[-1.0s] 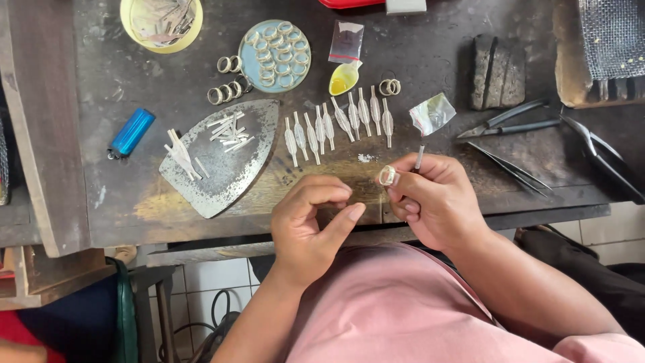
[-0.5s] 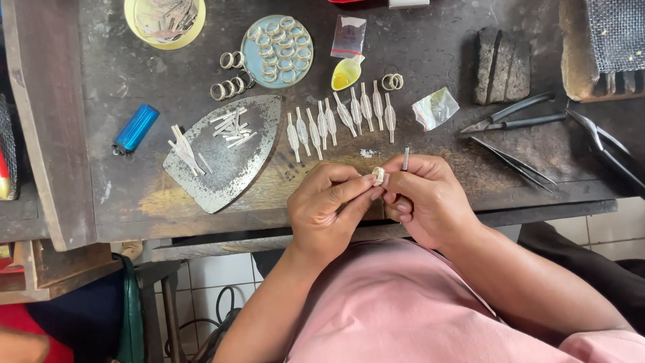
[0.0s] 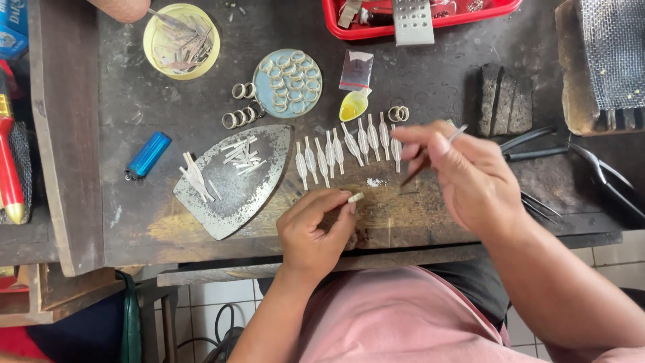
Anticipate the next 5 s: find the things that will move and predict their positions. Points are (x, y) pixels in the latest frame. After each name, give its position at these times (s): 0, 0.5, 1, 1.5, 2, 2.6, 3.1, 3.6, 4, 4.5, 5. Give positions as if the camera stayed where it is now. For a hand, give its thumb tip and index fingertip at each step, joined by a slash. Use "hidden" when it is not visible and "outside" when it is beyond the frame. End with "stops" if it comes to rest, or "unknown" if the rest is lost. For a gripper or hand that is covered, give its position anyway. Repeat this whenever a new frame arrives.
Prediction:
silver ring: (356, 198) (353, 184) (347, 172) (348, 171) (347, 177) (352, 203) (363, 210) (363, 209) (363, 208) (351, 193) (350, 187)
thin brown brush with silver end: (431, 157) (392, 70) (389, 73) (389, 75) (395, 70) (426, 123) (415, 191) (413, 192) (415, 190) (424, 105) (388, 83)
left hand: (348, 202)/(349, 196) (349, 186)/(348, 184) (347, 176)/(344, 171) (348, 176)/(343, 169) (348, 184)/(343, 179) (347, 206)/(344, 200) (359, 210)/(357, 207) (358, 207)/(357, 206) (356, 208)/(357, 206) (348, 197)/(348, 199) (350, 192)/(347, 192)
right hand: (435, 141)/(399, 135) (384, 66)/(381, 70) (383, 71)/(384, 76) (382, 73)/(382, 78) (386, 65)/(389, 67) (421, 116)/(425, 118) (422, 185)/(421, 187) (415, 188)/(417, 189) (416, 188)/(416, 189) (415, 99)/(417, 99) (386, 82)/(384, 85)

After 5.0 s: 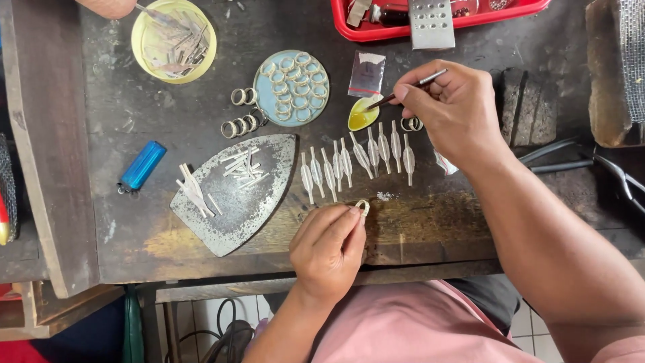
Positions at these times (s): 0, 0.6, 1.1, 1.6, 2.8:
thin brown brush with silver end: (403, 91) (406, 89) (435, 173) (426, 219) (449, 168)
right hand: (401, 89)/(399, 93) (400, 85)/(402, 92) (429, 181)/(431, 166) (421, 215)/(421, 212) (441, 168)/(442, 159)

